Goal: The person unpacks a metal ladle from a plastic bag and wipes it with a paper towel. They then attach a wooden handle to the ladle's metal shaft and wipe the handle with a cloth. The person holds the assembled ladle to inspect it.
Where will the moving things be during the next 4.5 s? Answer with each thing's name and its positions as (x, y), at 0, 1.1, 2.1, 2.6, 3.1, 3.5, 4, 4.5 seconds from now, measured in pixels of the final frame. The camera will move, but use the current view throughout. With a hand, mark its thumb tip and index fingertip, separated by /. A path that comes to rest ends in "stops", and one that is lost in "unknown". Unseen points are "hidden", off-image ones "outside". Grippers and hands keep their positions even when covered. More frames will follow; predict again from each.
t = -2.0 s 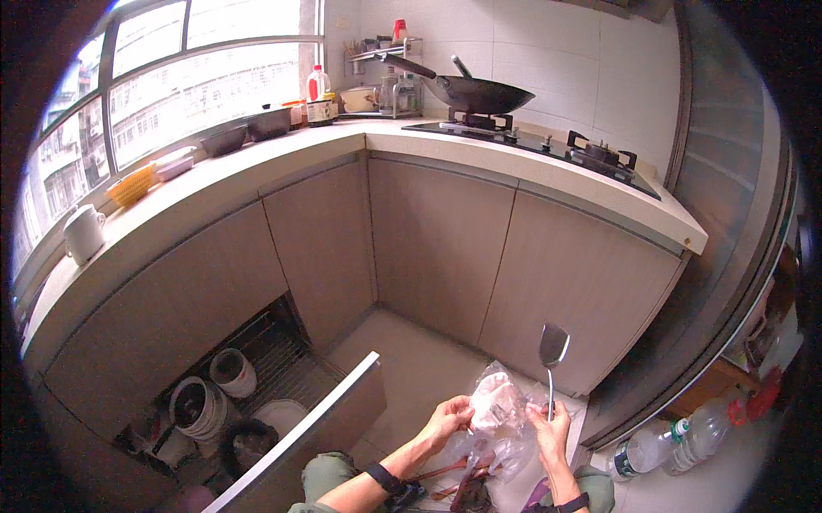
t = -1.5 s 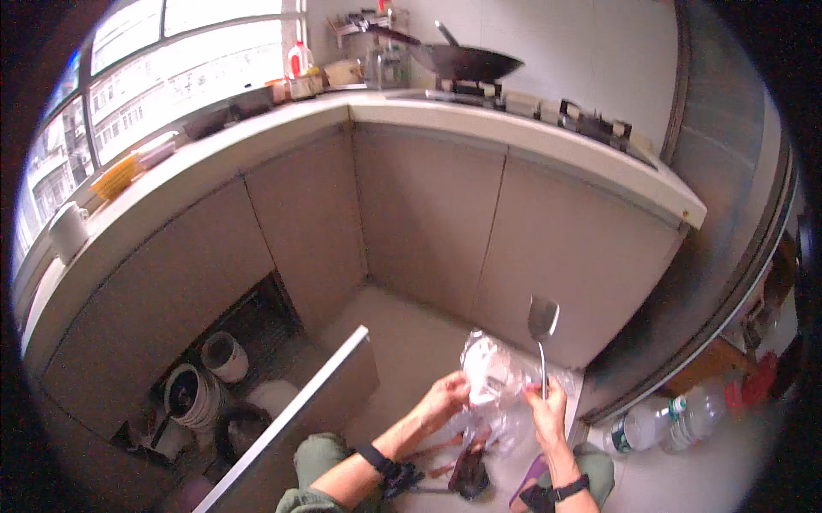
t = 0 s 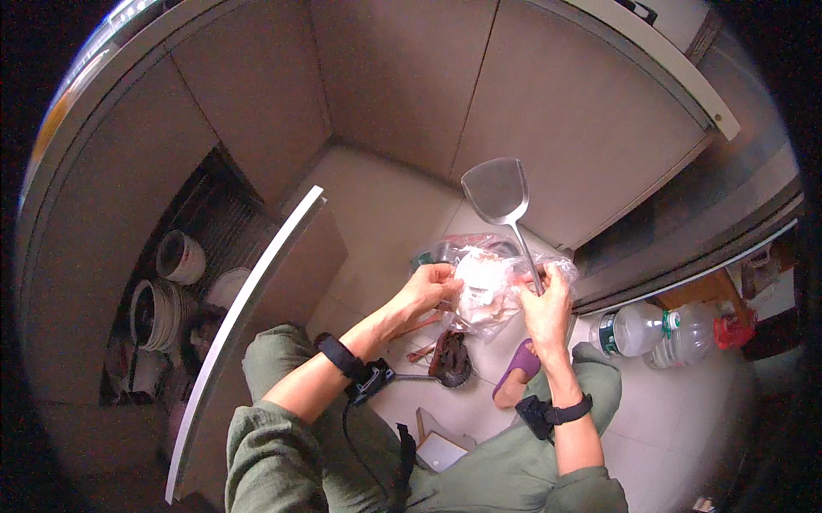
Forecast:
metal spatula head: (511, 223) (527, 230) (572, 228) (575, 227) (567, 227) (541, 229) (503, 245) (478, 265)
small clear plastic bag: (498, 285) (488, 269) (452, 303) stops
white cloth with zigzag edges: (485, 286) (490, 277) (530, 284) (494, 290) (482, 271) (468, 257) (452, 233) (468, 218)
left hand: (465, 284)/(468, 286) (444, 255)/(445, 257) (473, 271)/(460, 234) (471, 269)/(484, 261) (445, 265)/(456, 273) (436, 251)/(450, 258) (418, 211)/(455, 216) (458, 249)/(445, 230)
right hand: (518, 281)/(533, 275) (520, 289)/(536, 284) (551, 282)/(564, 277) (559, 270)/(566, 274) (574, 267)/(566, 270) (559, 277)/(554, 284) (530, 290)/(533, 290) (513, 306)/(515, 299)

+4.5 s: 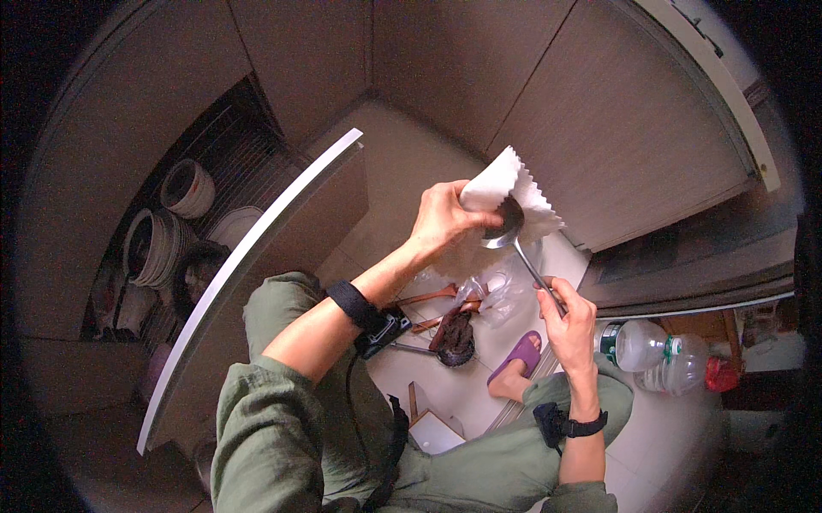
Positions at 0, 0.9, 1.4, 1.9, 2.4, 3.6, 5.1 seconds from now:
metal spatula head: (515, 242) (512, 208) (606, 263) (650, 277) (624, 277) (527, 253) (498, 264)
white cloth with zigzag edges: (514, 192) (536, 251) (528, 289) (575, 308) (560, 318) (504, 292) (496, 294)
tapered wooden handle: (444, 327) (444, 327) (444, 327) (436, 327) (435, 308) (417, 189) (410, 194)
dark brown rag: (457, 336) (457, 336) (457, 336) (457, 336) (457, 333) (441, 221) (440, 230)
left hand: (498, 222)/(485, 200) (528, 246)/(524, 263) (525, 296)/(526, 294) (442, 315)/(434, 316) (446, 319)/(435, 318) (453, 182)/(444, 198) (445, 172)/(444, 197)
right hand: (544, 293)/(545, 285) (531, 274)/(515, 294) (561, 276)/(551, 280) (604, 298)/(605, 306) (591, 303)/(589, 309) (525, 279)/(535, 281) (508, 302)/(518, 295)

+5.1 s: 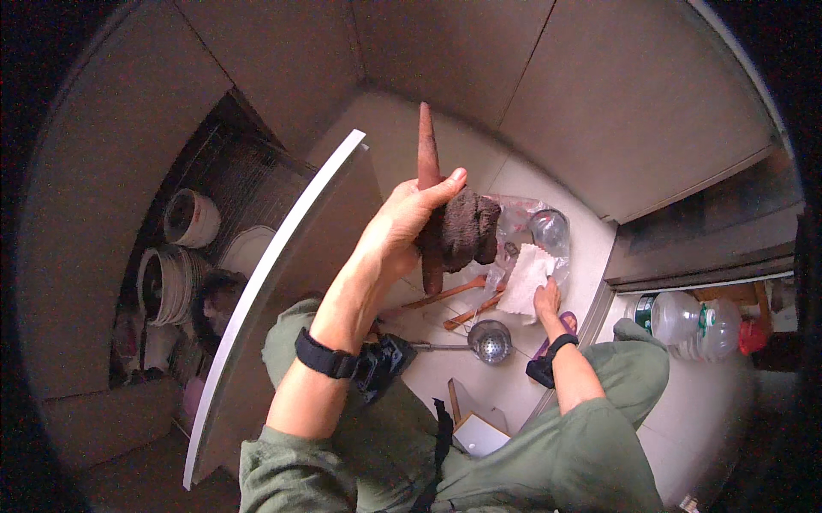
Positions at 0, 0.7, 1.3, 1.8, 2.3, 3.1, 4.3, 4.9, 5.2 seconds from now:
white cloth with zigzag edges: (527, 278) (601, 207) (586, 212) (607, 217) (650, 243) (580, 204) (600, 227) (571, 202) (613, 194)
tapered wooden handle: (429, 199) (513, 263) (545, 286) (565, 290) (586, 330) (557, 290) (555, 241) (560, 266) (561, 285)
dark brown rag: (465, 230) (469, 313) stops
left hand: (465, 170)/(466, 196) (553, 251)/(543, 264) (566, 298)/(550, 315) (571, 296)/(557, 306) (589, 324)/(568, 336) (566, 301)/(544, 319) (548, 272)/(538, 290) (568, 289)/(552, 312) (563, 293)/(539, 307)
right hand: (540, 285)/(549, 277) (636, 211)/(615, 203) (601, 213)/(573, 209) (623, 201)/(603, 217) (643, 204)/(645, 226) (597, 209)/(573, 211) (651, 204)/(615, 193) (591, 200)/(563, 205) (638, 187)/(611, 187)

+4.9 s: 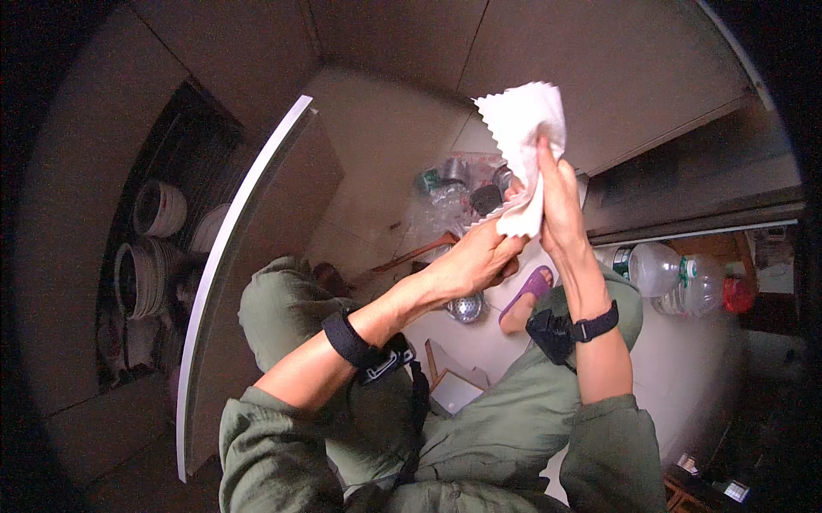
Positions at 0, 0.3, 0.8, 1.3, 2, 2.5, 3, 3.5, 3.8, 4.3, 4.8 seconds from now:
white cloth with zigzag edges: (524, 144) (575, 139) hidden hidden hidden hidden hidden hidden hidden hidden hidden
tapered wooden handle: (514, 205) (519, 223) (425, 123) (422, 128) (475, 135) (513, 155) (524, 183) (519, 223) (512, 214) (521, 212) (515, 177)
dark brown rag: (433, 267) (433, 267) (433, 267) (444, 269) (541, 147) (511, 147) (503, 158) (550, 147) (533, 148) (546, 153) (612, 131)
left hand: (528, 231)/(514, 257) (521, 235)/(500, 253) (415, 103)/(449, 138) (422, 116)/(436, 150) (477, 152)/(475, 164) (508, 201)/(500, 187) (524, 205)/(516, 219) (511, 255)/(496, 245) (511, 242)/(493, 233) (518, 240)/(496, 235) (508, 211)/(502, 227)
right hand: (545, 140)/(517, 148) (600, 130)/(573, 133) (459, 254)/(471, 255) (469, 268)/(477, 262) (612, 138)/(581, 121) (514, 156)/(533, 146) (536, 144)/(515, 153) (576, 139)/(553, 133) (553, 144)/(533, 144) (558, 137)/(532, 143) (628, 133)/(600, 112)

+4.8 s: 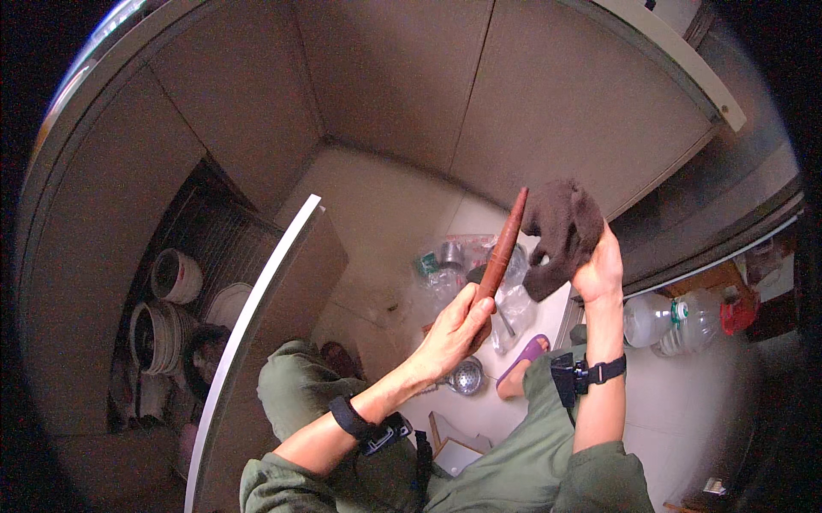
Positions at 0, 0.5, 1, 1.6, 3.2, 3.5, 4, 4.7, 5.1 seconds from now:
tapered wooden handle: (496, 269) (499, 273) (480, 267) (498, 308) (493, 252) (482, 262) (426, 287) stops
dark brown rag: (563, 233) (502, 243) (522, 251) (505, 266) (474, 268) (474, 292) (438, 335) (454, 366) (452, 317)
left hand: (490, 300)/(487, 313) (504, 308)/(487, 308) (489, 295)/(475, 292) (512, 313)/(494, 314) (486, 319)/(472, 323) (477, 327)/(449, 336) (407, 209)/(409, 250) (389, 207)/(381, 240) (376, 226)/(382, 243)
right hand: (597, 209)/(571, 195) (550, 219)/(529, 219) (560, 245)/(525, 217) (547, 216)/(526, 222) (487, 258)/(468, 264) (475, 261)/(467, 280) (434, 320)/(435, 319) (464, 315)/(435, 330) (445, 324)/(462, 313)

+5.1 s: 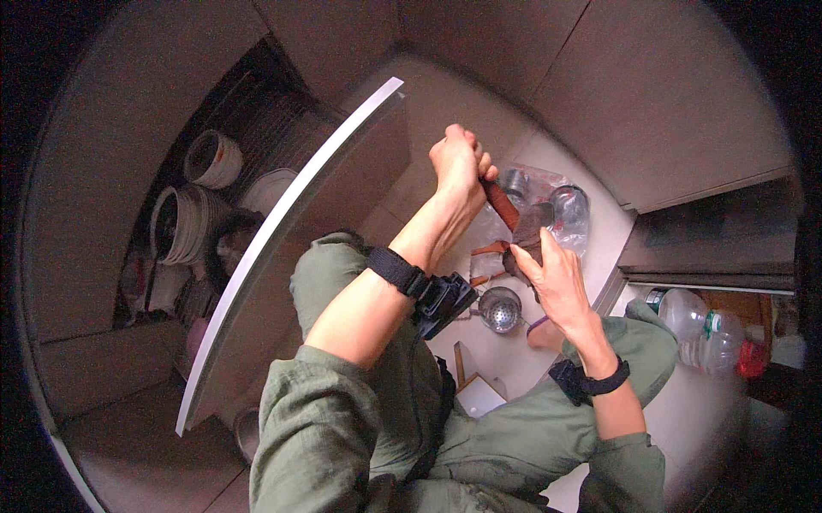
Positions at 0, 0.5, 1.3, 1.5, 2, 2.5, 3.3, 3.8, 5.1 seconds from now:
metal spatula head: (542, 219) (542, 219) (542, 219) (542, 219) (542, 219) (542, 219) (543, 235) (542, 242) (635, 200)
tapered wooden handle: (502, 206) (511, 222) (478, 207) (504, 204) (517, 176) (539, 198) (502, 187) (502, 195) (552, 264)
dark brown rag: (528, 242) (510, 277) (507, 253) (502, 283) (480, 285) (491, 300) (501, 302) stops
left hand: (463, 124)/(468, 143) (509, 147)/(502, 176) (447, 114)/(451, 141) (502, 131)/(504, 156) (548, 164)/(536, 175) (563, 202)/(549, 198) (532, 162)/(515, 177) (530, 177)/(518, 192) (586, 235)/(579, 266)
right hand: (516, 249)/(535, 243) (510, 230)/(508, 234) (488, 262)/(508, 252) (514, 246)/(504, 257) (501, 230)/(478, 232) (500, 246)/(483, 240) (551, 262)/(556, 261) (537, 265)/(539, 268) (642, 199)/(636, 194)

